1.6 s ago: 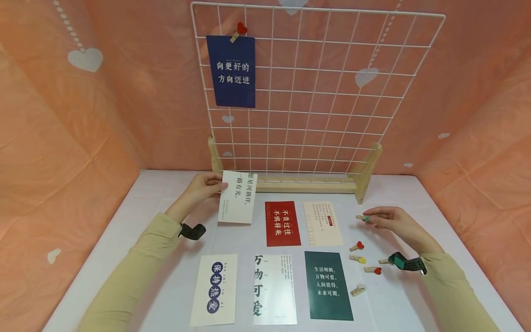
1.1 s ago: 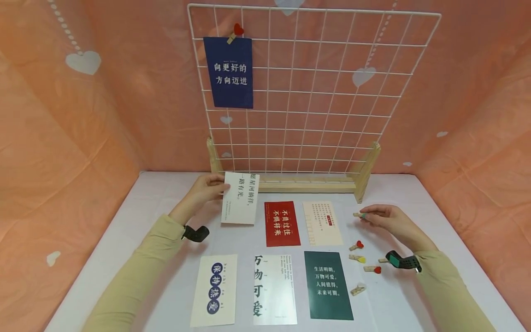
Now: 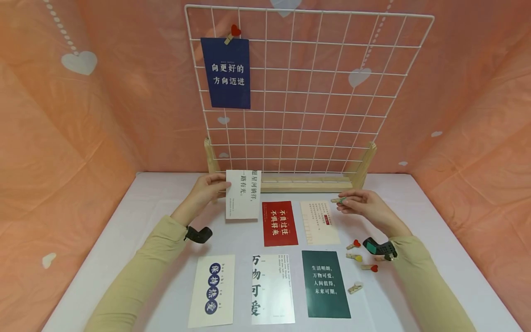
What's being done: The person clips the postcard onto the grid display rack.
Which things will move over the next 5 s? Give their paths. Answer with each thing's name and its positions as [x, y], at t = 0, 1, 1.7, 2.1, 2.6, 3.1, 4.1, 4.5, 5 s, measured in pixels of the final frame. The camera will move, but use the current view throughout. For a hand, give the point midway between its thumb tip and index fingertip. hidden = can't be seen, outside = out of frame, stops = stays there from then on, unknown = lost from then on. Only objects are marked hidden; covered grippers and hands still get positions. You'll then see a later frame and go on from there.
white postcard with two lines of dark text: [243, 195] hidden [256, 184] [260, 177] [264, 169] [270, 155] [273, 137] [272, 124] [272, 107]
wooden clip with teal heart: [339, 200] [321, 186] [312, 177] [308, 167] [305, 154] [304, 145] [302, 126] [302, 112] [302, 98]
right hand: [339, 200] [322, 185] [312, 176] [308, 164] [305, 153] [304, 143] [302, 124] [302, 110] [301, 95]

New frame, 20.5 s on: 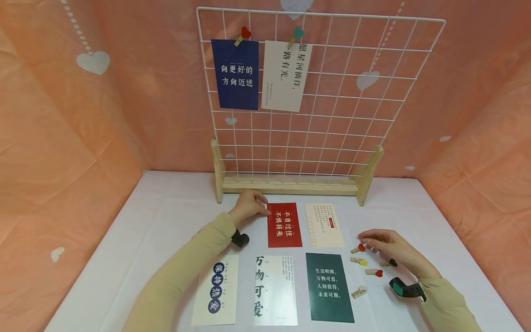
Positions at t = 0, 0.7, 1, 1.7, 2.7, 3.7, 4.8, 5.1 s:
red postcard: [285, 225] [284, 225] [284, 224] [283, 221] [282, 219] [281, 210] [292, 184] [298, 176]
wooden clip with red heart: [358, 248] [358, 248] [358, 248] [358, 248] [359, 249] [355, 220] [345, 184] [346, 175]
left hand: [266, 208] [265, 208] [265, 208] [266, 205] [265, 204] [265, 194] [275, 169] [280, 160]
right hand: [359, 239] [357, 239] [356, 240] [356, 245] [358, 248] [355, 221] [344, 184] [348, 175]

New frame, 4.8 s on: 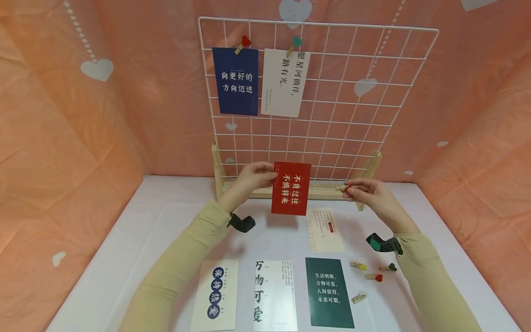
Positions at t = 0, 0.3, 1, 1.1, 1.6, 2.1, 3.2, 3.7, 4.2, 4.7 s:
red postcard: [291, 188] [298, 180] [303, 166] [304, 163] [307, 149] [310, 139] [318, 116] [323, 107] [326, 97] [329, 95]
wooden clip with red heart: [344, 188] [344, 179] [351, 160] [351, 157] [349, 142] [349, 126] [352, 96] [352, 75] [350, 65] [349, 61]
left hand: [274, 173] [279, 165] [284, 151] [285, 148] [289, 134] [290, 121] [299, 100] [305, 89] [307, 80] [310, 77]
right hand: [343, 187] [347, 179] [353, 159] [353, 157] [351, 143] [351, 126] [356, 93] [356, 72] [353, 61] [352, 55]

